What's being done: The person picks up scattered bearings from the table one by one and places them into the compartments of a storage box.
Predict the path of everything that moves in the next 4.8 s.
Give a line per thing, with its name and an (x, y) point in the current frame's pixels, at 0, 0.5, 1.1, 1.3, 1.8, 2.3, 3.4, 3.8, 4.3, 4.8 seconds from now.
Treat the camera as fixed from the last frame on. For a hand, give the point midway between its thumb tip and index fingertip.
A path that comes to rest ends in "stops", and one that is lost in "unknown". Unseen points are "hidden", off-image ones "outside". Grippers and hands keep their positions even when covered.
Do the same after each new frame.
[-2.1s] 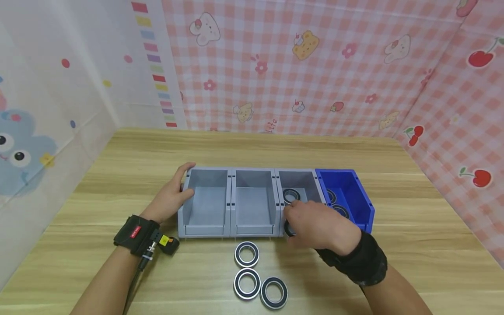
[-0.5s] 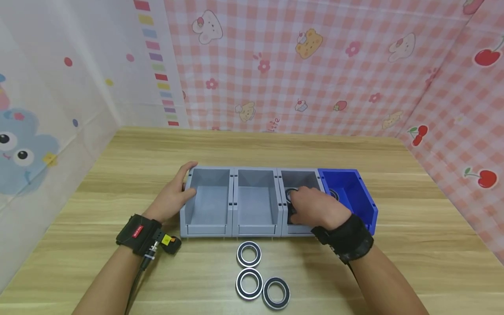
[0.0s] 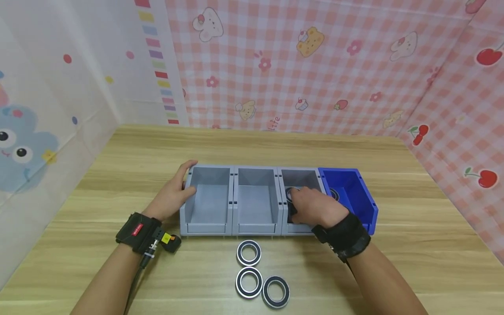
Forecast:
black and silver ring bearing: (276, 291) (276, 291) (276, 291) (276, 291) (276, 291) (276, 291) (272, 294) (272, 293) (272, 292) (270, 264)
right hand: (289, 209) (288, 206) (288, 207) (289, 206) (287, 213) (273, 253) (267, 293) (266, 291) (266, 293) (264, 263)

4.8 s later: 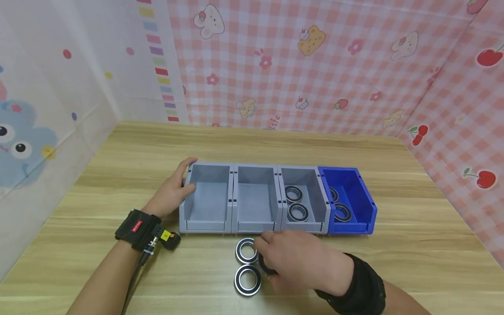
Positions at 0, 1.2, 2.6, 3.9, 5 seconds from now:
black and silver ring bearing: (269, 262) (254, 215) (248, 196) stops
right hand: (263, 261) (251, 217) (247, 201) (244, 196) (248, 188)

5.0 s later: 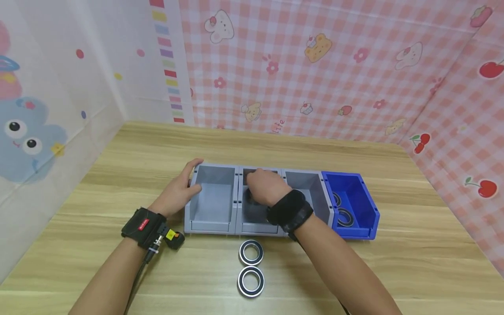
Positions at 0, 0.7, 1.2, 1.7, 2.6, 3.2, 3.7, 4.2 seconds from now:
black and silver ring bearing: (251, 253) (251, 253) (251, 253) (249, 254) (250, 256) (251, 255) (254, 226) (256, 211)
right hand: (253, 190) (240, 225) (237, 251) (244, 253) (243, 253) (248, 255) (249, 228) (250, 214)

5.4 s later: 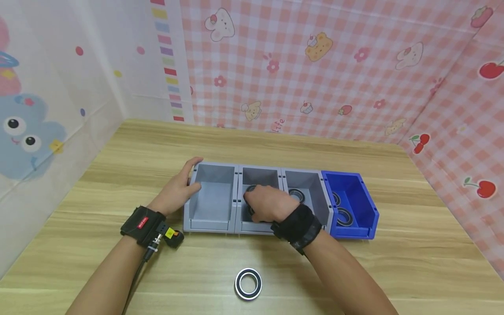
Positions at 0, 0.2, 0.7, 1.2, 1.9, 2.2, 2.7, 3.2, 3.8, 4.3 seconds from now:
left hand: (202, 170) (202, 170) (202, 170) (203, 170) (203, 171) (202, 171) (203, 171) (204, 172) (218, 176) (263, 229)
right hand: (252, 213) (252, 211) (251, 206) (275, 189) (312, 182) (312, 181) stops

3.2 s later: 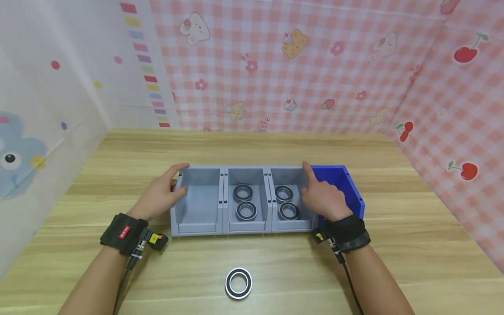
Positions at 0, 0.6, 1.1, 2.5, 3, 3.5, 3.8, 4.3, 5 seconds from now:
black and silver ring bearing: (238, 283) (238, 283) (238, 283) (241, 284) (241, 284) (242, 278) (238, 266) (215, 223) (208, 201)
left hand: (189, 175) (201, 179) (246, 227) (249, 285) (249, 284) (249, 277) (245, 265) (225, 224) (215, 199)

